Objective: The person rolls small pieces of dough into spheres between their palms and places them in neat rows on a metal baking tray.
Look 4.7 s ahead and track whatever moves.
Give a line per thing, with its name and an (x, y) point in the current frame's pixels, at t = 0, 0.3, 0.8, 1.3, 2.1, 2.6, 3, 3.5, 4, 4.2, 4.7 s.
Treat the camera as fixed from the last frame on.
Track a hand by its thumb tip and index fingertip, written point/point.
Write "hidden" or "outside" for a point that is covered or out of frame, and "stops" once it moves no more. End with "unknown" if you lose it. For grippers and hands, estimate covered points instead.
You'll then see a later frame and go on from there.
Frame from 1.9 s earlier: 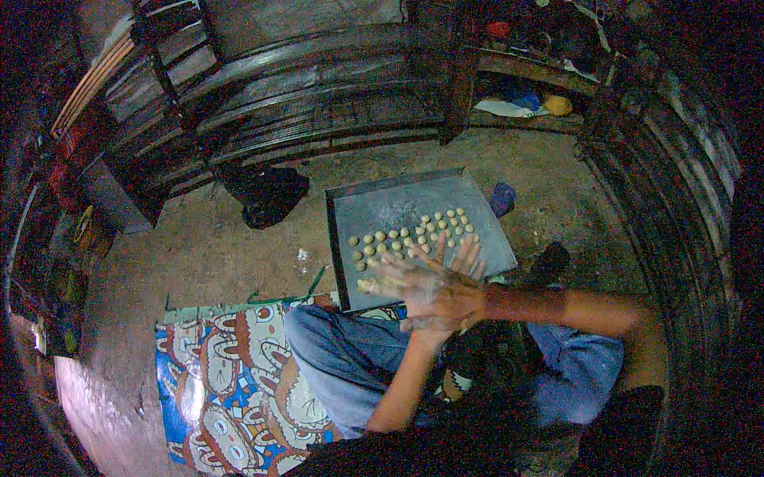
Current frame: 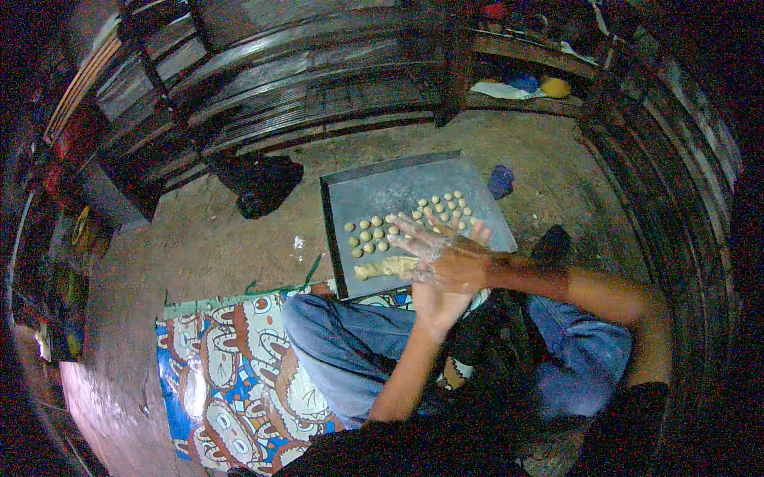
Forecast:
small round dough ball: hidden hidden hidden hidden hidden hidden (423, 262) (444, 256) (425, 265) (411, 264) (423, 264)
left hand: (416, 247)/(450, 216) (421, 253)/(453, 219) (431, 252)/(471, 223) (400, 251)/(440, 222) (384, 257)/(406, 222) (393, 251)/(414, 227) (406, 248)/(429, 236) (418, 248)/(437, 249) (409, 250)/(429, 245) (401, 253)/(417, 246) (408, 251)/(429, 240)
right hand: (406, 282)/(395, 235) (406, 320)/(379, 278) (407, 307)/(374, 275) (421, 279)/(407, 260) (409, 308)/(393, 288) (427, 289)/(419, 275) (432, 273)/(422, 256) (446, 265)/(439, 253) (442, 267)/(437, 256) (447, 268)/(432, 256) (441, 271)/(432, 261)

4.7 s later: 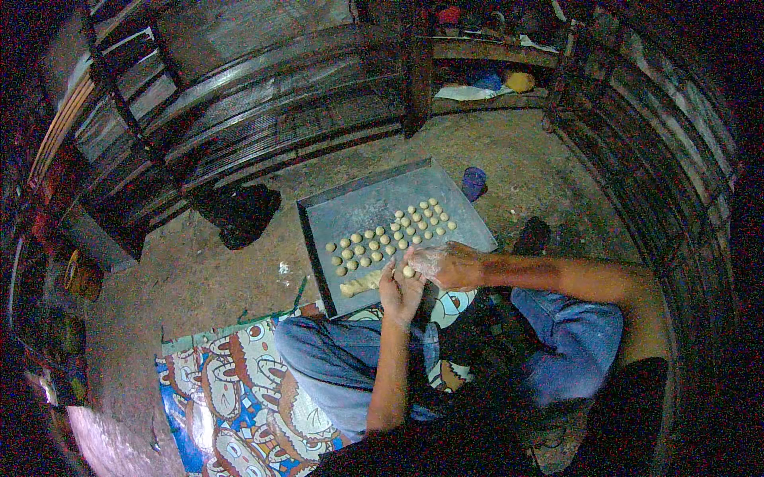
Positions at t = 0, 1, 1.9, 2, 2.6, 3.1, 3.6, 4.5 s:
small round dough ball: (408, 271) (420, 272) (420, 284) (420, 284) (422, 283) (419, 274) (425, 268) (409, 284)
left hand: (392, 260)/(412, 246) (377, 256)/(412, 232) (388, 258)/(420, 233) (388, 258)/(420, 233) (392, 257)/(422, 235) (395, 263)/(418, 248) (407, 267)/(415, 266) (392, 268)/(412, 264)
right hand: (426, 275)/(416, 267) (428, 284)/(421, 273) (425, 296)/(411, 281) (425, 296)/(411, 281) (426, 294)/(415, 277) (421, 284)/(420, 274) (426, 280)/(420, 270) (421, 287)/(408, 275)

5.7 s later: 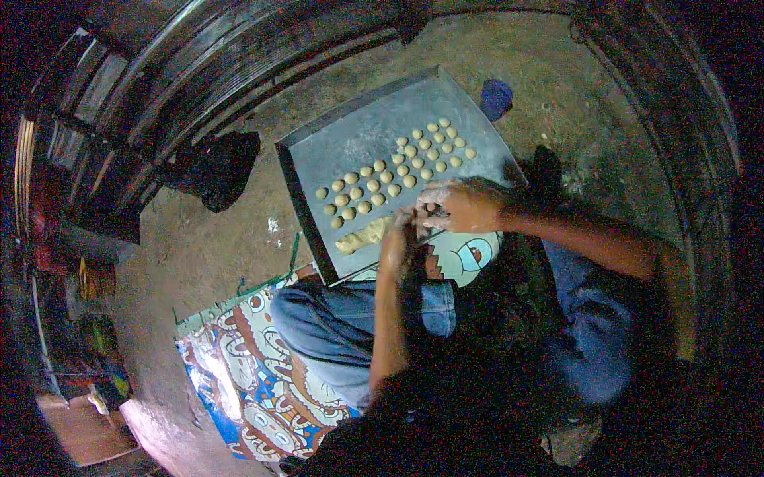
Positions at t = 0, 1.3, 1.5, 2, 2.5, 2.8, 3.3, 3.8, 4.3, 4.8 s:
small lump of pale dough: hidden hidden hidden hidden hidden hidden (411, 225) (412, 228) (415, 227) (459, 213)
left hand: (411, 211)/(421, 210) (385, 148)/(383, 148) (392, 141)/(392, 137) (396, 139)/(395, 128) (399, 233)/(399, 213) (407, 236)/(407, 212) (400, 231)/(400, 200) (404, 233)/(406, 208) (407, 232)/(409, 217) (405, 228)/(405, 216)
right hand: (427, 227)/(427, 214) (461, 249)/(454, 235) (460, 248)/(452, 232) (459, 250)/(453, 235) (447, 225)/(451, 219) (420, 226)/(422, 215) (410, 230)/(416, 214) (412, 227)/(412, 222) (420, 227)/(419, 226) (455, 232)/(455, 218)

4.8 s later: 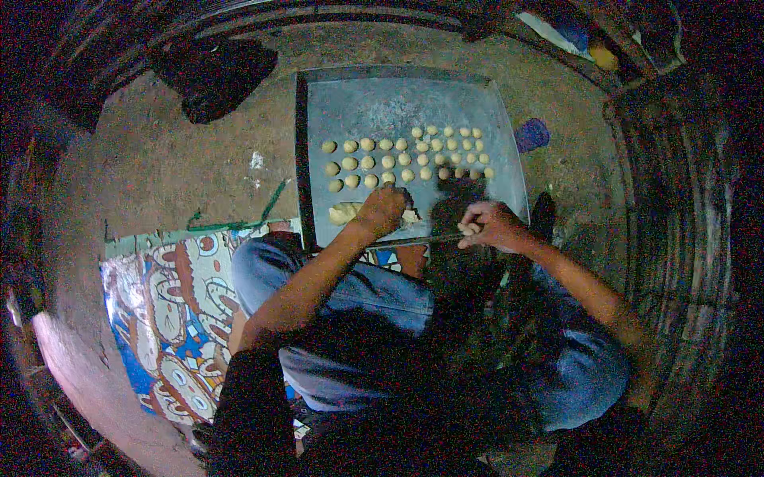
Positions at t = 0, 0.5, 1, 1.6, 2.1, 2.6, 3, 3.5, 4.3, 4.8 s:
small lump of pale dough: (470, 228) (486, 206) (463, 221) (479, 217) (474, 226) (471, 224) (467, 225) (471, 226) (464, 226) (461, 232)
left hand: (395, 217)/(400, 205) (402, 228)/(411, 212) (410, 225)/(412, 207) (404, 230)/(409, 212) (405, 217)/(405, 207) (399, 203)/(387, 190) (403, 209)/(398, 201) (408, 224)/(412, 213) (437, 238)/(440, 224) (445, 243)/(440, 233)
right hand: (459, 244)/(464, 231) (473, 209)/(478, 211) (456, 228)/(474, 228) (475, 227)/(471, 209) (467, 236)/(467, 225) (462, 237)/(460, 227) (461, 236)/(460, 226) (465, 236)/(465, 226) (465, 235)/(459, 218) (461, 239)/(454, 222)

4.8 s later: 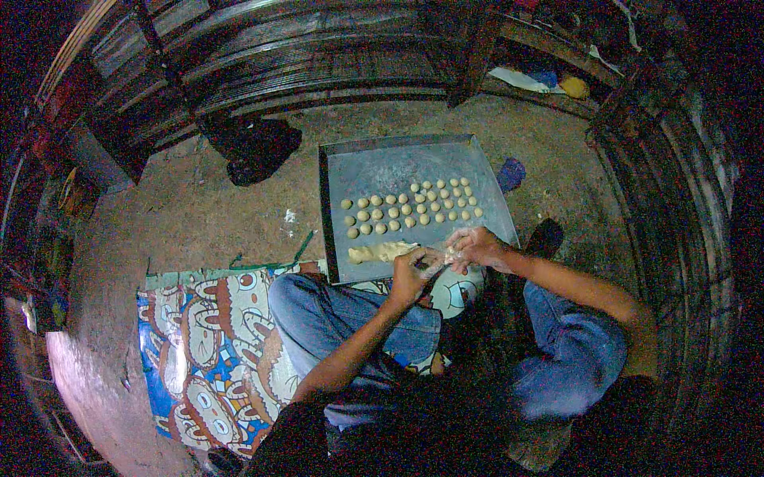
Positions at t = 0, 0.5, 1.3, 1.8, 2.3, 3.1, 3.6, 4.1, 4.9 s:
left hand: (441, 264)/(437, 257) (417, 253)/(413, 238) (412, 260)/(408, 253) (406, 242)/(405, 243) (441, 254)/(450, 250) (426, 227)/(459, 232) (431, 238)/(468, 219) (444, 253)/(471, 235) (442, 258)/(473, 236)
right hand: (452, 256)/(446, 246) (458, 239)/(453, 244) (461, 241)/(455, 245) (461, 242)/(456, 246) (448, 256)/(448, 247) (439, 267)/(442, 253) (404, 287)/(395, 251) (427, 291)/(404, 248) (423, 276)/(398, 230)

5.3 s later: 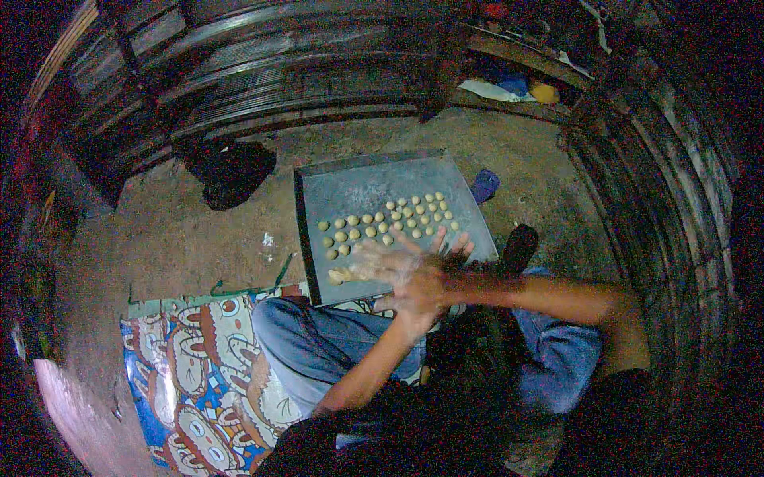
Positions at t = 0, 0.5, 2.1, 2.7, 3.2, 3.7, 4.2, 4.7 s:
left hand: (388, 261)/(423, 227) (416, 249)/(439, 239) (355, 225)/(380, 213) (347, 229)/(374, 213) (349, 246)/(372, 213) (350, 235)/(389, 213) (342, 230)/(377, 214) (357, 239)/(388, 224)
right hand: (444, 294)/(436, 245) (427, 266)/(404, 216) (367, 255)/(363, 226) (362, 246)/(354, 218) (356, 267)/(351, 229) (374, 237)/(369, 208) (360, 256)/(351, 228) (351, 251)/(336, 224)

